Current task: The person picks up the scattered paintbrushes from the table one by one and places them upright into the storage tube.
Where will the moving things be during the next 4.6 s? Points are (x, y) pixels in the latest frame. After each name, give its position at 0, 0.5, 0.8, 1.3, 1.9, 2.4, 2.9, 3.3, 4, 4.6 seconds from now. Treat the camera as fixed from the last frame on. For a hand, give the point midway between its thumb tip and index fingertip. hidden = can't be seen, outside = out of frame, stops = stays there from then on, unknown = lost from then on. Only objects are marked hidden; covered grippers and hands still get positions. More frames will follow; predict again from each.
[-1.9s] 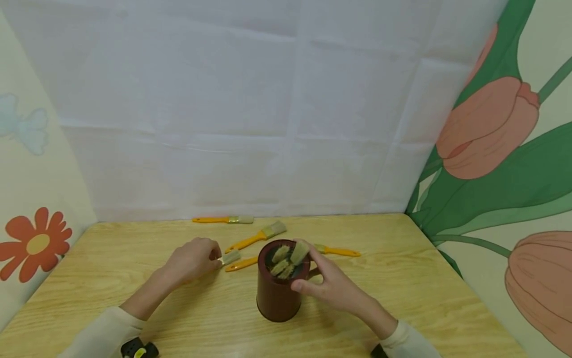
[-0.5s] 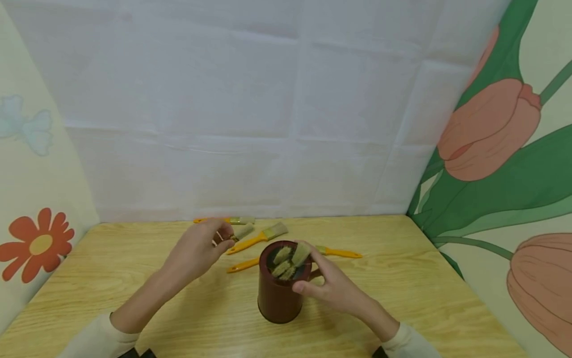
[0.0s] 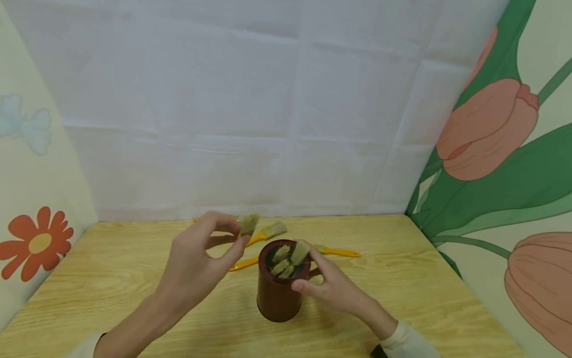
orange-handled paintbrush: (243, 230) (253, 238) (261, 243) (268, 253) (276, 259) stops
left hand: (234, 237) (240, 244) (249, 247) (259, 257) (263, 266) (265, 270) (258, 254) (244, 239) (235, 239) (228, 217)

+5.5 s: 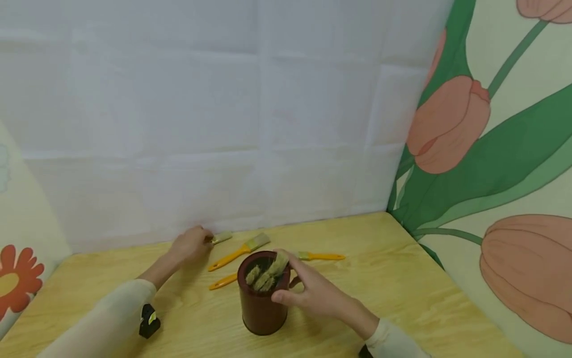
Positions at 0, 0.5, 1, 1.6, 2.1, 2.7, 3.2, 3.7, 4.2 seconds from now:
orange-handled paintbrush: (213, 240) (204, 247) (200, 238) (221, 234) (241, 232) (249, 248) (250, 258) (250, 265) (250, 267)
left hand: (205, 244) (202, 247) (201, 230) (216, 224) (233, 229) (242, 249) (242, 267) (241, 273) (242, 273)

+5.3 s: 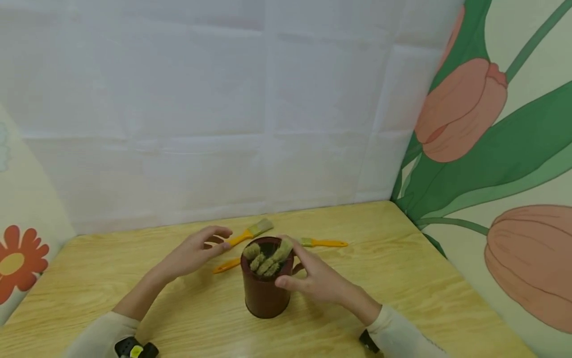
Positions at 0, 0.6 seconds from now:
left hand: (221, 240) (234, 226)

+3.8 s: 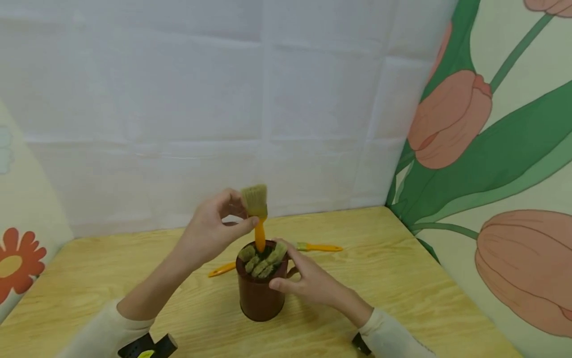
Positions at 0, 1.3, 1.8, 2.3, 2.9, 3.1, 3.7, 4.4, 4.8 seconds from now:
wide orange-handled paintbrush: (257, 217) (257, 242) (257, 245) (252, 247) stops
orange-handled paintbrush: (228, 267) (228, 267) (228, 267) (228, 267) (231, 263) (232, 262) (234, 259) (224, 249) (231, 224)
left hand: (244, 216) (242, 249) (240, 249) (231, 229) (233, 253) (233, 257) (230, 262) (221, 242) (222, 221)

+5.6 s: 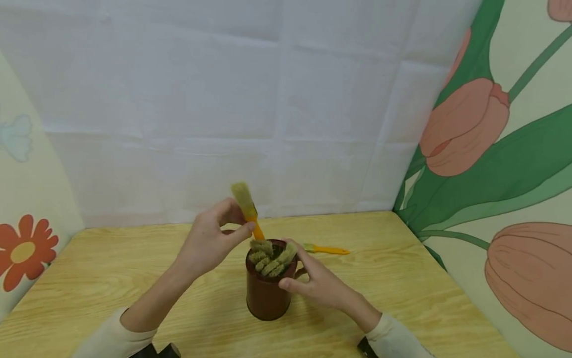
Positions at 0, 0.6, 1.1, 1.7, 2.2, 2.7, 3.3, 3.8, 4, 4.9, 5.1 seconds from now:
orange-handled paintbrush: (250, 215) (258, 226) (258, 230) (260, 231) (269, 239) hidden hidden hidden hidden hidden hidden
dark brown storage tube: (269, 282) (269, 282) (269, 282) (269, 282) (269, 282) (269, 282) (269, 282) (269, 282) (269, 282) (265, 278) (261, 273)
left hand: (244, 222) (255, 231) (257, 234) (258, 232) (251, 228) (248, 245) (254, 256) (253, 257) (253, 256) (248, 252) (244, 250)
right hand: (271, 256) (271, 255) (270, 256) (271, 255) (271, 254) (271, 255) (279, 250) (304, 242) (310, 247) (319, 264) (318, 266)

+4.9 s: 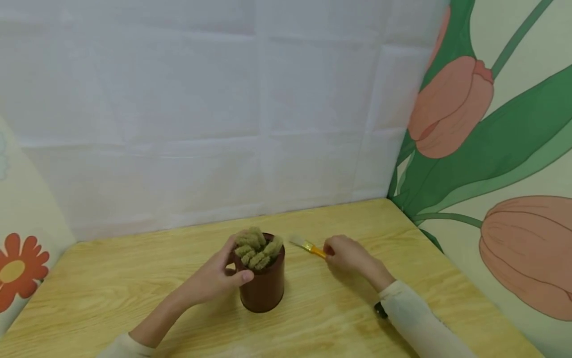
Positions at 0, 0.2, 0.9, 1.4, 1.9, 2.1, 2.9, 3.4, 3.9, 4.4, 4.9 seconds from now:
orange-handled paintbrush: (316, 251) (319, 251) (312, 241) (304, 226) (290, 216) (285, 212) (270, 219) (258, 222) (263, 225) (262, 227) (259, 232)
right hand: (316, 257) (315, 259) (310, 250) (302, 240) (288, 234) (283, 231) (265, 237) (256, 241) (259, 235) (264, 231) (261, 237)

